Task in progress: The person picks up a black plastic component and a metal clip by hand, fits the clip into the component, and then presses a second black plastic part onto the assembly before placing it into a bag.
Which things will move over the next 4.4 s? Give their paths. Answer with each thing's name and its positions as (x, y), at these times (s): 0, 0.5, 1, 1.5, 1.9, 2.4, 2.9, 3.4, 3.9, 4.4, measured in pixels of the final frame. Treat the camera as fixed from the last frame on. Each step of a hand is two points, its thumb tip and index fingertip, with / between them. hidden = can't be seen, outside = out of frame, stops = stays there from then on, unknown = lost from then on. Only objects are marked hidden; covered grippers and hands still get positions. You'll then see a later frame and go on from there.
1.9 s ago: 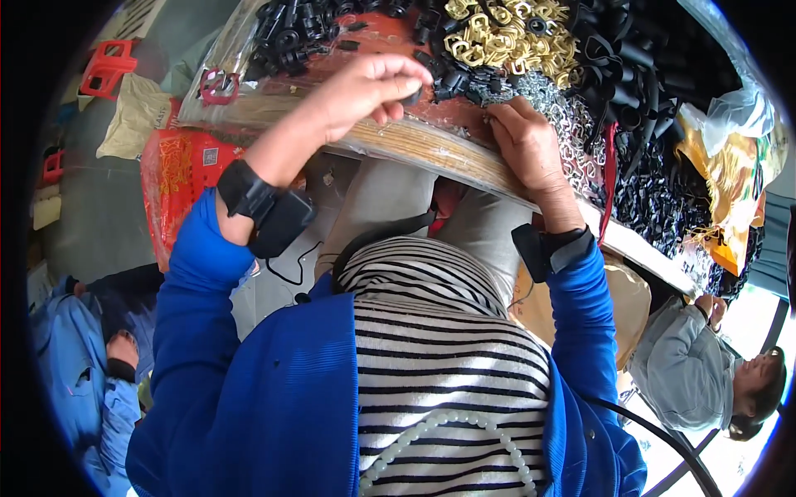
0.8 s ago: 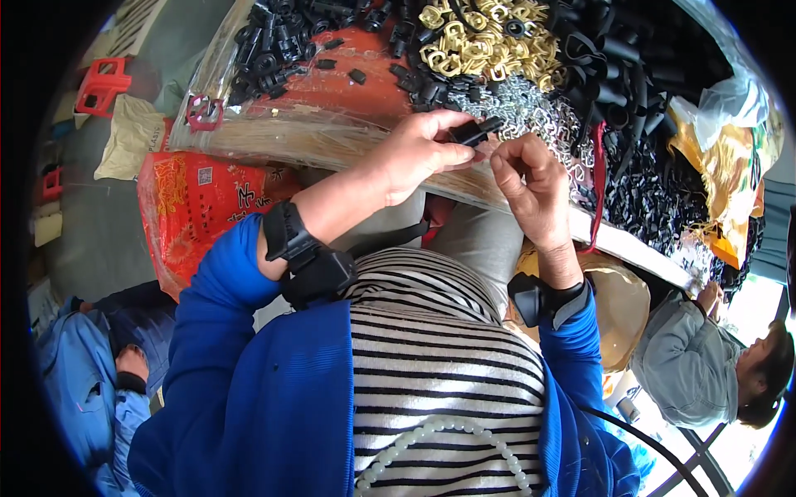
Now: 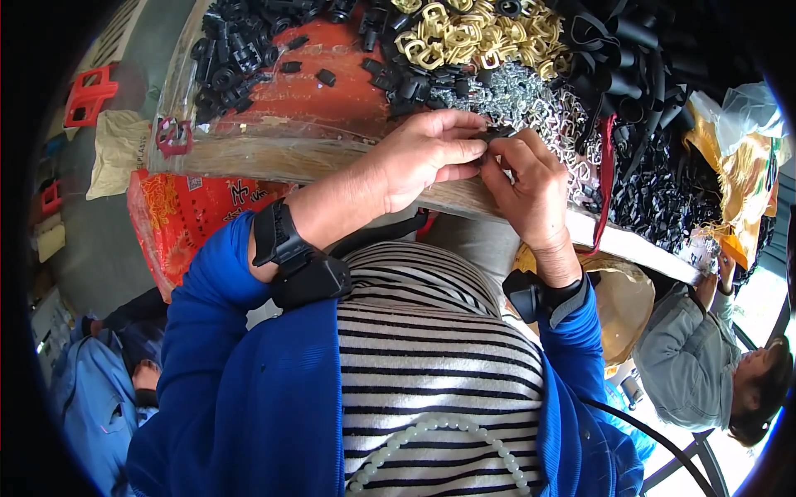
black plastic cylindrical component: (493, 137) (491, 180) (492, 159) (489, 166) (493, 200) (493, 165) (487, 160) (486, 164) (518, 125) (522, 146)
silver metal clip: hidden hidden hidden hidden hidden hidden hidden hidden (539, 141) (531, 161)
left hand: (478, 139)/(491, 127) (482, 189)/(496, 170) (476, 155)/(493, 152) (478, 155)/(488, 159) (476, 182)/(488, 188) (478, 148)/(492, 158) (469, 150)/(489, 155) (467, 160)/(485, 164) (496, 121)/(512, 126) (497, 140)/(518, 143)
right hand: (492, 156)/(495, 149) (489, 197)/(495, 191) (498, 187)/(506, 166) (490, 203)/(493, 175) (490, 234)/(494, 205) (506, 193)/(522, 160) (551, 137)/(556, 125) (561, 130)/(564, 134) (548, 142)/(544, 153) (532, 169)/(523, 180)

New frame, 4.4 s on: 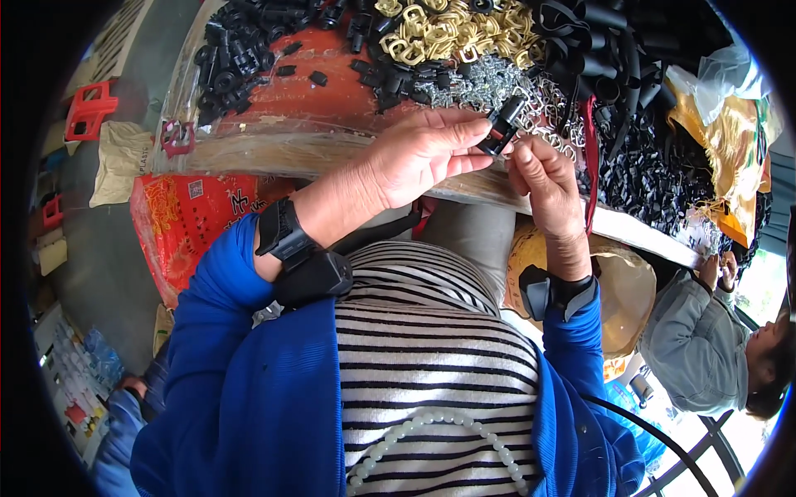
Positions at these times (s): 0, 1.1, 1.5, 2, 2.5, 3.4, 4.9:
black plastic cylindrical component: (501, 127) (487, 130) (489, 154) (483, 139) (491, 164) (382, 63) (449, 86)
silver metal clip: (514, 144) (497, 149) (498, 166) hidden hidden hidden hidden
left hand: (476, 122)/(498, 125) (462, 122)/(488, 123) (466, 152)/(488, 146) (470, 135)/(482, 139) (478, 167)/(492, 169) (364, 73)/(384, 73) (431, 81)/(444, 79)
right hand: (514, 151)/(507, 164) (505, 143)/(502, 146) (503, 169)/(511, 175) (492, 150)/(501, 151) (495, 183)/(508, 183) (427, 62)/(430, 55) (476, 93)/(472, 95)

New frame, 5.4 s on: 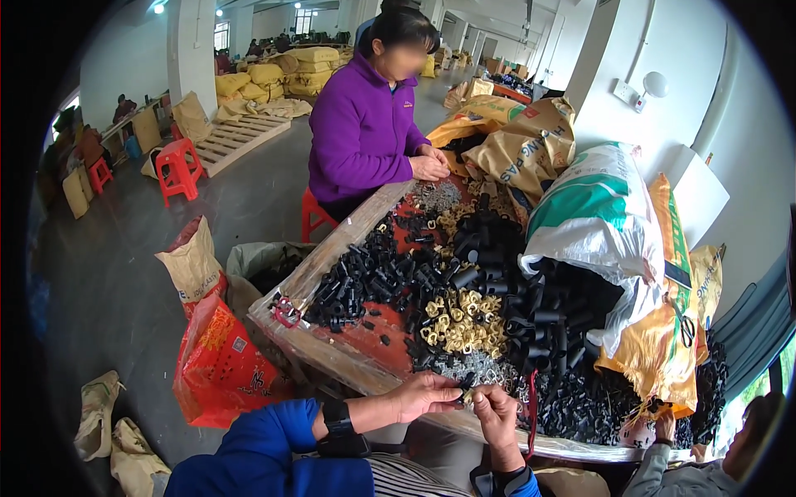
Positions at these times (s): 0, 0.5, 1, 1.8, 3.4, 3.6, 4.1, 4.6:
black plastic cylindrical component: (465, 389) (455, 389) (393, 343) (411, 359) (457, 387) (458, 382) (456, 377) (450, 383)
gold ring clip: (469, 396) (455, 395) (394, 345) (411, 364) (452, 391) (456, 386) (453, 382) (450, 384)
black plastic handle with strap: hidden hidden hidden hidden hidden hidden (579, 360) (525, 390)
left hand: (453, 390)/(461, 388) (451, 384)/(457, 387) (387, 341)/(395, 344) (407, 360)/(414, 363) (451, 388)/(454, 396) (451, 380)/(457, 386) (449, 376)/(451, 376) (445, 379)/(449, 380)
right hand: (474, 395)/(472, 397) (469, 389)/(476, 385) (442, 386)/(441, 381) (434, 375)/(434, 366) (520, 384)/(529, 372) (544, 372)/(557, 358) (564, 370)/(572, 368) (539, 380)/(524, 366)

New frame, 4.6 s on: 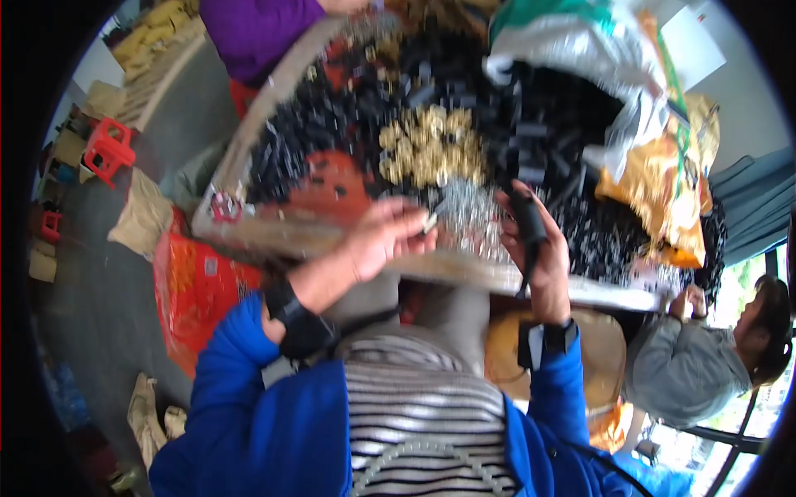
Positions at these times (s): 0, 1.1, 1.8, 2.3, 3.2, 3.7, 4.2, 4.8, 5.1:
black plastic cylindrical component: (429, 221) (455, 240) hidden hidden hidden hidden hidden hidden hidden
black plastic handle with strap: (527, 219) (481, 254) (462, 237) (483, 275) hidden hidden hidden hidden hidden
black plastic cylindrical component: hidden hidden hidden hidden hidden (354, 157) (404, 191) (405, 200) (396, 215)
left hand: (421, 217)/(428, 218) (459, 236)/(462, 231) (459, 210)/(460, 210) (461, 234)/(468, 243) (358, 159)/(358, 142) (342, 162)/(345, 149) (398, 187)/(413, 190) (401, 197)/(416, 203) (393, 205)/(409, 206)
right hand: (542, 205)/(520, 188) (510, 229)/(483, 222) (452, 249)/(464, 196) (487, 272)/(489, 241) (547, 281)/(552, 280) (503, 297)/(506, 291) (499, 249)/(500, 241) (455, 228)/(453, 224) (447, 225)/(448, 219)

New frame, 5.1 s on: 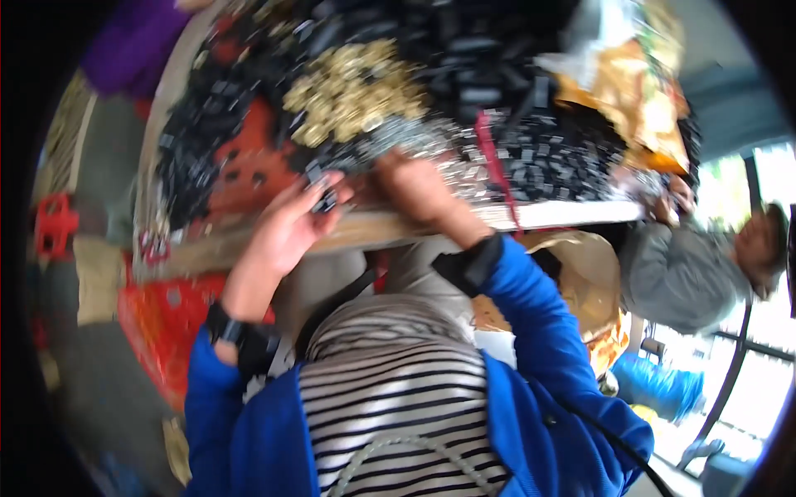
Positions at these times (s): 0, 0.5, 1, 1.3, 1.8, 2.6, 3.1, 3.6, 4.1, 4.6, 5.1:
black plastic cylindrical component: (322, 193) (328, 175) (358, 178) (365, 201) (359, 200) (377, 202) (393, 218) (397, 211) (406, 243) (394, 202) (379, 195)
left hand: (315, 184)/(334, 176) (344, 190)/(349, 183) (383, 191)/(379, 182) (389, 211)/(383, 203) (386, 208)/(381, 206) (378, 190)/(386, 194) (383, 209)/(396, 212) (392, 209)/(406, 212) (401, 242)/(412, 240) (380, 201)/(398, 206) (364, 196)/(383, 196)
right hand: (389, 178)/(388, 172) (394, 183)/(391, 175) (383, 179)/(387, 173) (391, 197)/(389, 189) (397, 208)/(394, 201) (404, 202)/(402, 196) (407, 221)/(400, 214) (408, 218)/(404, 209) (417, 249)/(414, 243) (427, 189)/(428, 176) (426, 173)/(431, 168)

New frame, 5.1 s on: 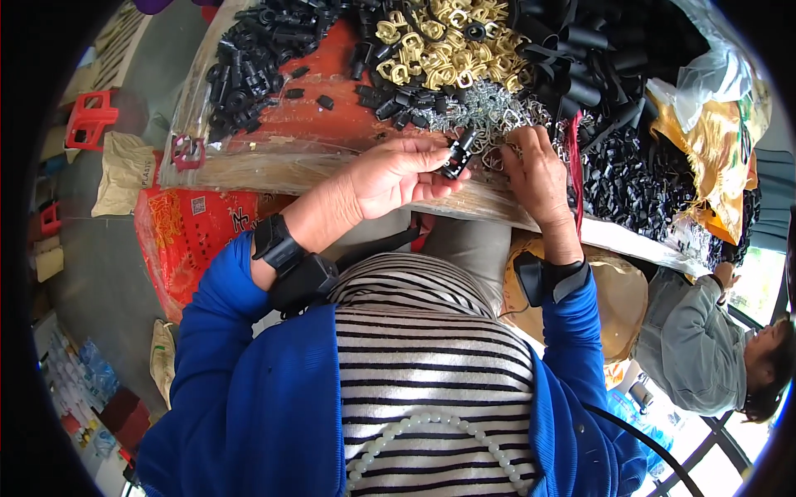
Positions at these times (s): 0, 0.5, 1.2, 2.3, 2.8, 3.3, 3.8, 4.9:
black plastic cylindrical component: (458, 154) (451, 161) (497, 117) (482, 121) (482, 119) (482, 146) (483, 130) (468, 145)
left hand: (442, 150)/(461, 156) (439, 160)/(452, 162) (483, 113)/(496, 119) (466, 118)/(478, 120) (467, 116)/(479, 116) (470, 138)/(480, 141) (465, 128)/(474, 128) (453, 137)/(468, 137)
right hand: (508, 147)/(515, 144) (507, 139)/(514, 137) (509, 130)/(506, 140) (494, 140)/(502, 145) (501, 146)/(504, 153) (507, 166)/(508, 171) (502, 166)/(505, 161) (495, 178)/(499, 172)

